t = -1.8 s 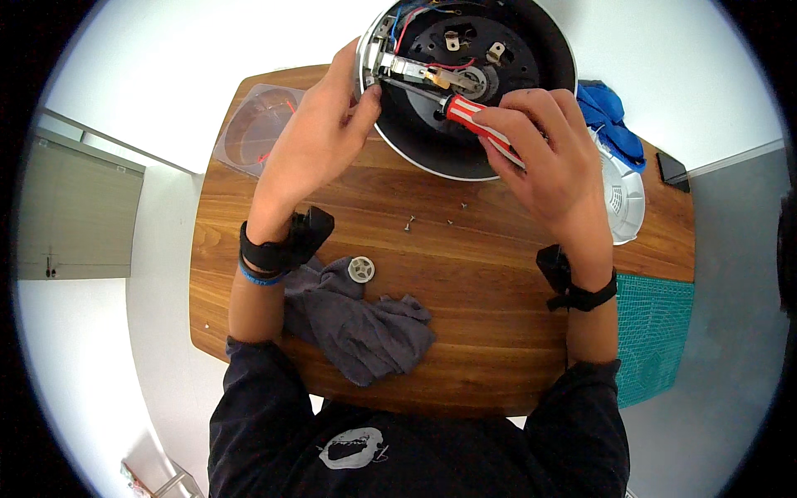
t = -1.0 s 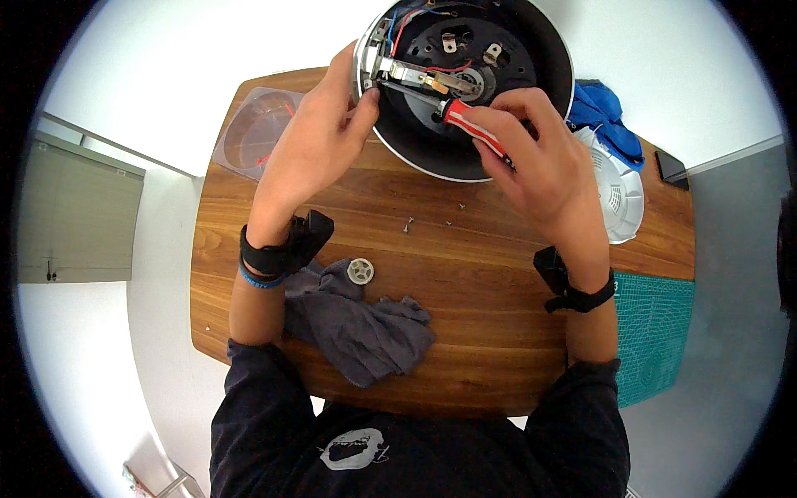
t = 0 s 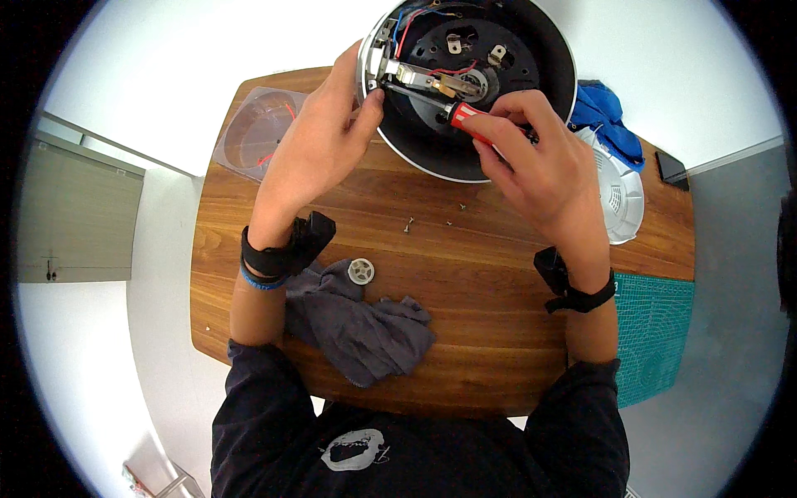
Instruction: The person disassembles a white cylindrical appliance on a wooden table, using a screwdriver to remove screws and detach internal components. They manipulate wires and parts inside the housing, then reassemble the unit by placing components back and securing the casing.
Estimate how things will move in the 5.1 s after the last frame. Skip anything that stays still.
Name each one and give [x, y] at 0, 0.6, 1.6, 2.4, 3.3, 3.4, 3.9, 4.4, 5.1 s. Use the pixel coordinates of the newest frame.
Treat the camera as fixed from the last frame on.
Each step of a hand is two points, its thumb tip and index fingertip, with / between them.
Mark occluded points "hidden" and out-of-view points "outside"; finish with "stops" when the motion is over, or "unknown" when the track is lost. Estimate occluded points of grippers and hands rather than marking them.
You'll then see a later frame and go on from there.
red and white handled screwdriver: [458, 115] [460, 118] [519, 154] [474, 236] [495, 251] [492, 254] [492, 254] [492, 254] [497, 259]
small silver screw: hidden hidden [434, 136] [416, 235] [436, 242] [436, 242] [430, 245] [425, 235] [425, 235]
left hand: [379, 94]/[375, 39] [376, 94]/[373, 43] [382, 95]/[377, 38] [394, 86]/[395, 11] [396, 86]/[394, 10] [399, 87]/[398, 10] [395, 85]/[392, 11] [393, 84]/[389, 10] [403, 92]/[388, 49]
right hand: [491, 143]/[471, 119] [489, 149]/[477, 122] [554, 185]/[541, 157] [503, 247]/[483, 226] [509, 261]/[483, 237] [490, 262]/[471, 237] [441, 252]/[447, 241] [458, 241]/[464, 227] [510, 275]/[508, 249]

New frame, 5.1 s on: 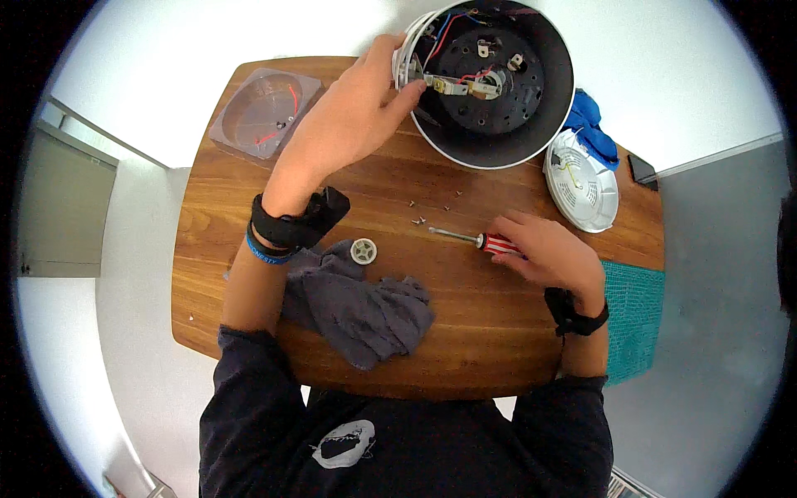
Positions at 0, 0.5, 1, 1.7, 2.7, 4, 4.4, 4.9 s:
white floral rice cooker housing: [486, 80] [487, 82] [485, 81] [494, 82] [497, 83] [509, 96] [508, 88] [507, 87]
metal switch lever assembly with red wire: [463, 88] [463, 88] [463, 88] [463, 88] [491, 84] [532, 152] [534, 147] [500, 128]
white plastic switch button: hidden hidden hidden hidden [446, 59] [484, 147] [473, 131] [457, 108]
left hand: [421, 84]/[409, 45] [417, 85]/[405, 47] [414, 84]/[402, 50] [425, 99]/[412, 51] [434, 107]/[411, 53] [438, 106]/[442, 48] [478, 175]/[515, 129] [441, 124]/[470, 87]
right hand: [499, 259]/[497, 235] [505, 259]/[494, 234] [491, 255]/[483, 231] [479, 127]/[473, 82] [490, 102]/[496, 83] [521, 165]/[523, 140] [524, 157]/[524, 134] [499, 144]/[505, 120]

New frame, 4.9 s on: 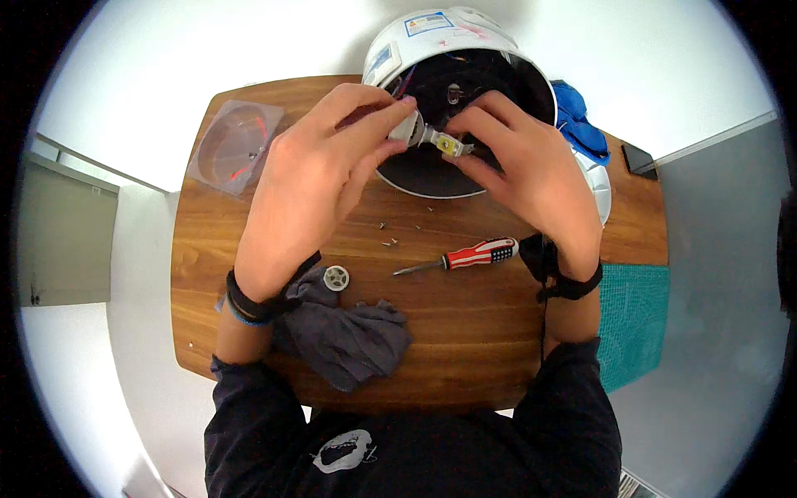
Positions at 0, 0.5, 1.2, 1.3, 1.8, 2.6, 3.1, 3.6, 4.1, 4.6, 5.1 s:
white floral rice cooker housing: [458, 95] [449, 95] [444, 84] [443, 83] [441, 82] [436, 85] [452, 85] [450, 87] [424, 98] [417, 112] [413, 106]
metal switch lever assembly with red wire: [448, 144] [432, 150] [421, 167] [422, 166] [423, 172] [411, 166] [409, 165] [443, 192] [457, 201] [470, 189] [451, 171]
white plastic switch button: [405, 127] [389, 137] [383, 158] [384, 157] [391, 165] [395, 164] [382, 182] [342, 185] [339, 188] hidden hidden
left hand: [388, 148]/[412, 104] [380, 160]/[388, 113] [379, 172]/[386, 135] [376, 172]/[383, 135] [390, 182]/[390, 142] [384, 184]/[394, 148] [372, 201]/[379, 166] [336, 183]/[350, 173] [332, 193]/[344, 157] [369, 183]/[406, 99] [390, 163]/[400, 77]
right hand: [460, 157]/[462, 131] [448, 158]/[448, 134] [446, 168]/[439, 146] [442, 168]/[439, 147] [404, 187]/[420, 156] [407, 182]/[420, 161] [416, 182]/[425, 160] [442, 205]/[444, 181] [463, 216]/[457, 192] [481, 201]/[469, 181] [483, 193]/[485, 172]

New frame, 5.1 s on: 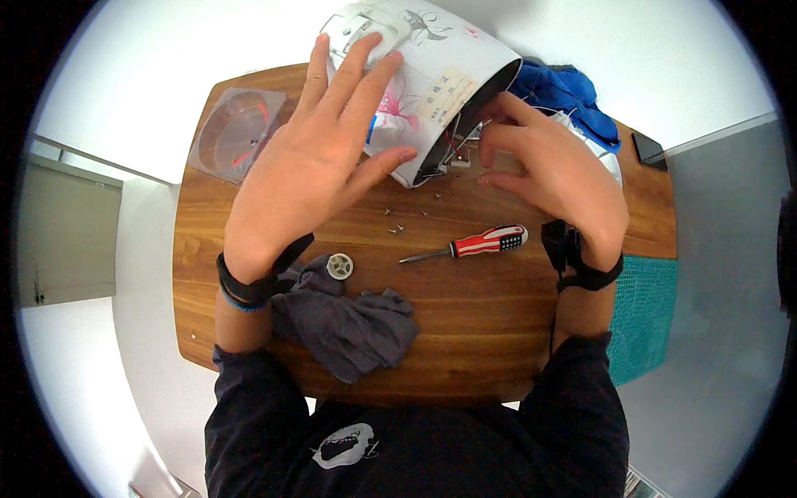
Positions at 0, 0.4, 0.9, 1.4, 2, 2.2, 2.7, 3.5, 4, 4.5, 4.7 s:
white floral rice cooker housing: [418, 87] [419, 84] [413, 80] [419, 77] [417, 77] [417, 77] [416, 76] [415, 76] [416, 75] [412, 68] [414, 75]
metal switch lever assembly with red wire: [460, 154] [442, 165] [442, 165] [444, 169] [472, 167] [472, 167] [472, 164] [442, 159] [424, 150] stops
left hand: [394, 147]/[404, 57] [407, 154]/[392, 54] [391, 137]/[382, 45] [371, 130]/[378, 38] [376, 132]/[374, 43] [377, 132]/[373, 43] [366, 130]/[375, 39] [377, 133]/[370, 45] [379, 135]/[373, 45] [380, 111]/[359, 36] [361, 93]/[342, 30]
right hand: [492, 179]/[494, 157] [473, 197]/[458, 156] [461, 198]/[438, 148] [447, 194]/[434, 162] [466, 188]/[461, 158] [464, 185]/[458, 152] [463, 179]/[456, 144] [455, 186]/[438, 155] [459, 120]/[463, 103] [474, 115]/[470, 74] [465, 116]/[451, 60]

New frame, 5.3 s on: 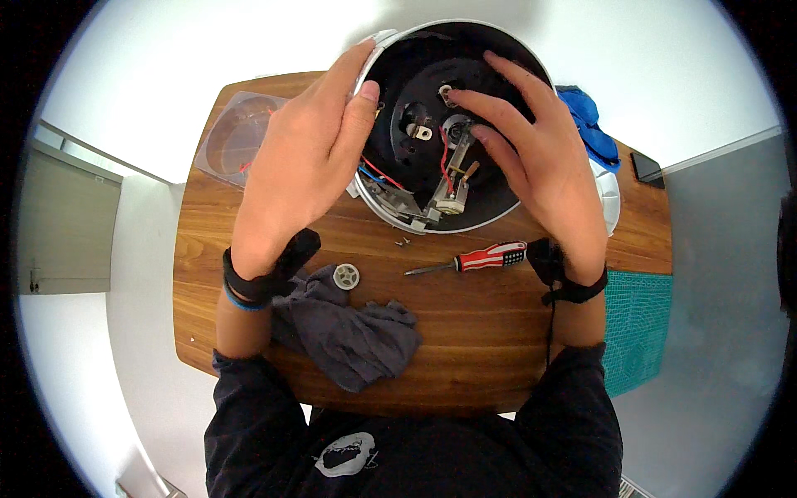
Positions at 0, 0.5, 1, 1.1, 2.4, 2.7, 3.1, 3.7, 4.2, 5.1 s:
white floral rice cooker housing: [451, 124] [460, 135] [463, 136] [465, 136] [462, 137] [461, 138] [466, 141] [459, 138] [467, 140] [469, 143]
metal switch lever assembly with red wire: [452, 190] [452, 190] [452, 190] [452, 190] [466, 211] [468, 215] [465, 230] [469, 217] [480, 232] [491, 208]
left hand: [373, 89]/[369, 48] [388, 108]/[400, 47] [392, 110]/[408, 47] [391, 113]/[407, 49] [396, 114]/[408, 54] [397, 118]/[409, 56] [402, 125]/[422, 60] [401, 114]/[408, 50] [422, 139]/[427, 65] [417, 128]/[425, 62]
right hand: [480, 133]/[463, 93] [482, 131]/[487, 113] [497, 145]/[490, 128] [495, 153]/[487, 137] [501, 142]/[492, 129] [495, 147]/[494, 135] [497, 156]/[498, 140] [482, 170]/[472, 148] [483, 162]/[477, 145] [476, 171]/[487, 151]

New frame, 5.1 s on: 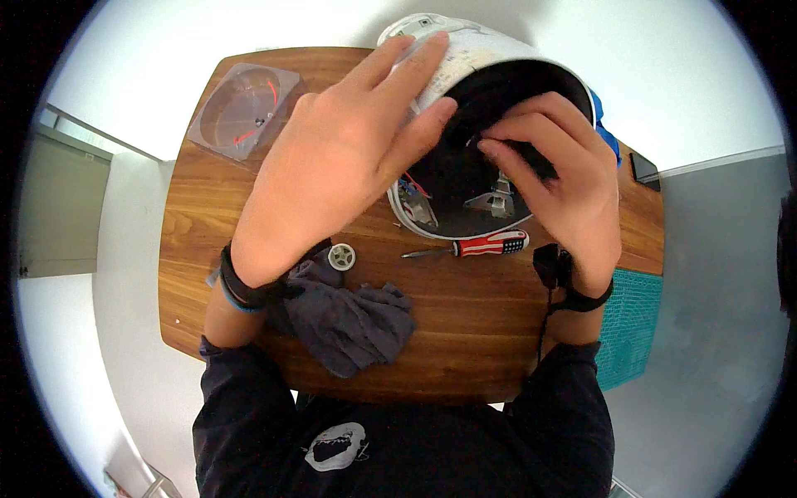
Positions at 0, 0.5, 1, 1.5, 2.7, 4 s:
white floral rice cooker housing: [486, 124] [476, 118] [477, 118] [471, 114] [467, 106] [479, 118]
metal switch lever assembly with red wire: [501, 193] [500, 139] [505, 140] [507, 137] [486, 116] [490, 121]
left hand: [434, 105]/[447, 39] [419, 86]/[424, 22] [420, 90]/[425, 23] [414, 82]/[407, 26] [406, 76]/[384, 32] [411, 101]/[408, 34]
right hand: [488, 154]/[502, 134] [493, 167]/[504, 120] [491, 181]/[506, 115] [497, 177]/[510, 117] [507, 167]/[512, 118] [521, 132]/[508, 113]

